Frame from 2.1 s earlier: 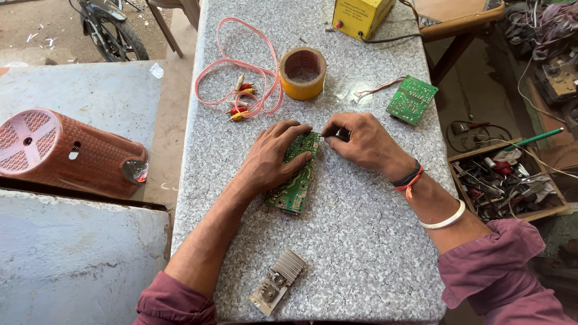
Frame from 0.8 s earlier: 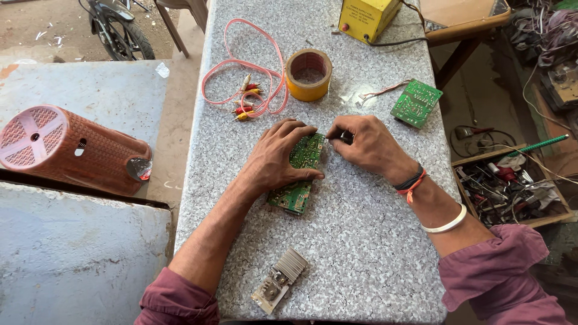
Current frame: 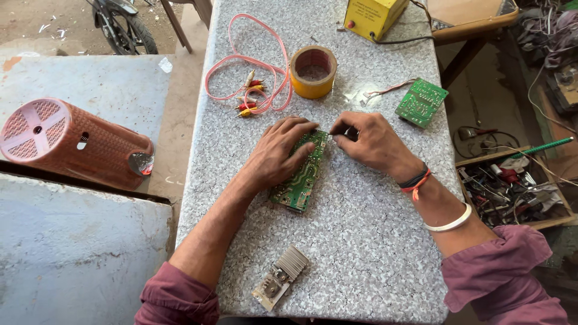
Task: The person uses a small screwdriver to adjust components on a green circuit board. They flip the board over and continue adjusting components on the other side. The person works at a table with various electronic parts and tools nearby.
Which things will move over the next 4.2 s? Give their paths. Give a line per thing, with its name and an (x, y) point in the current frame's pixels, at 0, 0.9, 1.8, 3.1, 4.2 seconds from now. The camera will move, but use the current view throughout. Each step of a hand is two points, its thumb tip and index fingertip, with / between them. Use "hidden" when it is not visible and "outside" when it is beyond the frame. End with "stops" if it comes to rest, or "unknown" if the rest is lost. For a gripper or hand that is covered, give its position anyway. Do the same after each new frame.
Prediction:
long green and brown circuit board: (302, 172) (303, 168) (299, 167) (294, 152) (298, 119)
small clear-handled screwdriver: (345, 134) (382, 98) (356, 145) (359, 135) (371, 119)
left hand: (315, 146)/(315, 122) (313, 159)/(285, 150) (305, 153)/(309, 135) (294, 140)/(296, 126) (234, 88)/(281, 109)
right hand: (336, 138)/(334, 130) (366, 94)/(359, 86) (329, 163)/(322, 160) (328, 138)/(323, 134) (341, 123)/(332, 111)

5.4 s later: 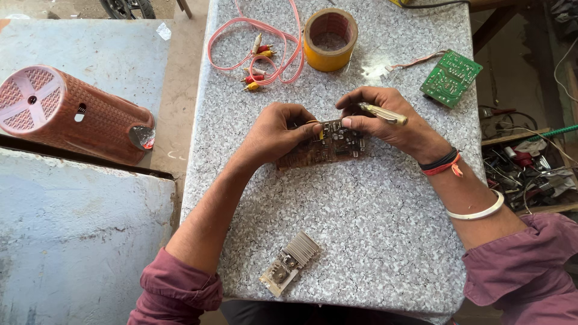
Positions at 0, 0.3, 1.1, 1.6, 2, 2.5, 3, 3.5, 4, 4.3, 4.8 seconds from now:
long green and brown circuit board: (323, 144) (324, 145) (324, 135) stops
small clear-handled screwdriver: (377, 112) (374, 112) (367, 110) (373, 110) (374, 110) (373, 110) (375, 109) (384, 101) (383, 103) (379, 106) (377, 107)
left hand: (319, 130)/(314, 128) (320, 129)/(314, 129) (317, 148)/(317, 110) (322, 145)/(318, 111) stops
right hand: (345, 125)/(339, 109) (341, 123)/(338, 110) (346, 120)/(343, 109) (347, 123)/(347, 123) (345, 124)/(344, 123) (344, 124)/(344, 123) (346, 122)/(344, 121) (360, 110)/(356, 115) (359, 113)/(356, 118) (357, 118)/(356, 119) (351, 114)/(355, 115)

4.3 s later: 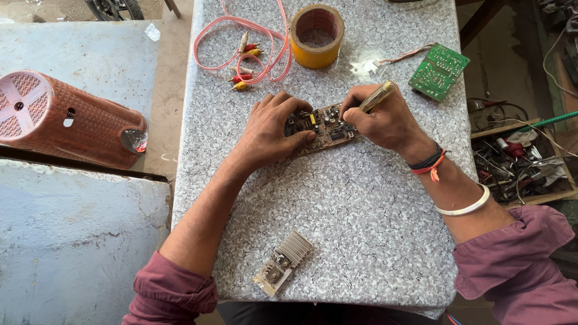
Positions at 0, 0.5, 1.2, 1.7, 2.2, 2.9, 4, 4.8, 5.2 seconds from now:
small clear-handled screwdriver: (369, 102) (367, 103) (367, 89) (368, 89) (369, 89) (370, 90) (359, 114) (361, 103) (378, 89)
left hand: (313, 140)/(309, 111) (313, 139)/(308, 111) (314, 139)/(308, 111) (315, 148)/(334, 129) (317, 140)/(330, 132) (313, 138)/(317, 105) (311, 138)/(318, 109) (312, 137)/(317, 109) (318, 138)/(324, 125)
right hand: (348, 115)/(347, 115) (341, 110)/(346, 112) (340, 90)/(342, 109) (342, 91)/(344, 109) (342, 90)/(344, 109) (342, 92)/(342, 104) (335, 111)/(341, 114) (335, 104)/(343, 115) (357, 81)/(354, 98)

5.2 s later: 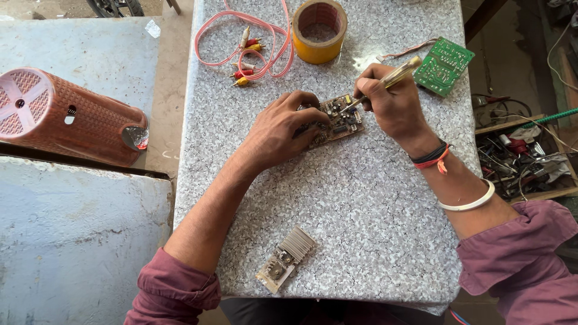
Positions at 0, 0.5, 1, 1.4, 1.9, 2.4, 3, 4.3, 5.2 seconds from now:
left hand: (320, 134)/(326, 122) (318, 137)/(333, 124) (314, 137)/(336, 122) (313, 145)/(338, 123) (315, 142)/(332, 125) (313, 138)/(330, 122) (315, 137)/(331, 121) (313, 135)/(326, 105) (314, 136)/(323, 99)

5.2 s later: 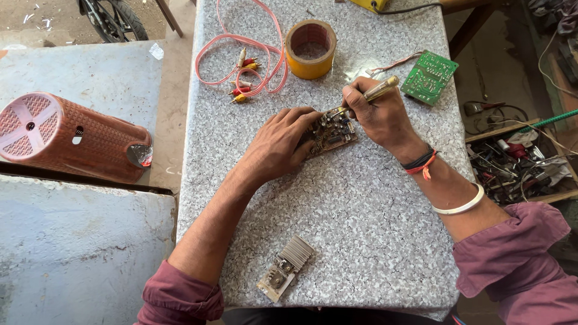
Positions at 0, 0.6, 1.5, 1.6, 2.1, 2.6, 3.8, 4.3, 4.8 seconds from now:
right hand: (343, 88)/(345, 106) (351, 82)/(353, 101) (350, 82)/(354, 103) (348, 83)/(352, 104) (347, 83)/(356, 103) (342, 90)/(362, 106) (345, 89)/(360, 108) (348, 85)/(356, 105) (338, 99)/(354, 112)

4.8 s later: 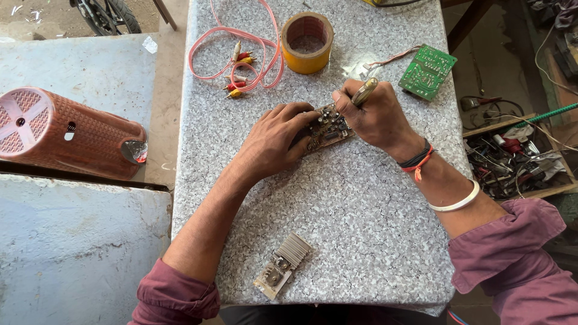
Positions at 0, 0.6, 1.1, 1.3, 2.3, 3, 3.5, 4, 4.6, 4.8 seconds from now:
small clear-handled screwdriver: (359, 97) (362, 92) (363, 93) (366, 92) (366, 107) (359, 116) (369, 105) (372, 101) stops
left hand: (309, 143)/(317, 113) (311, 143)/(319, 114) (311, 144)/(319, 113) (310, 144)/(318, 114) (311, 144)/(319, 114) (310, 144)/(319, 113) (310, 143)/(318, 113) (312, 149)/(327, 130) (308, 148)/(324, 129) (309, 143)/(315, 125)
right hand: (335, 94)/(351, 108) (336, 87)/(358, 104) (336, 88)/(346, 98) (338, 87)/(348, 99) (345, 113)/(338, 111) (337, 119)/(333, 116) (346, 109)/(341, 110) (351, 105)/(346, 107) stops

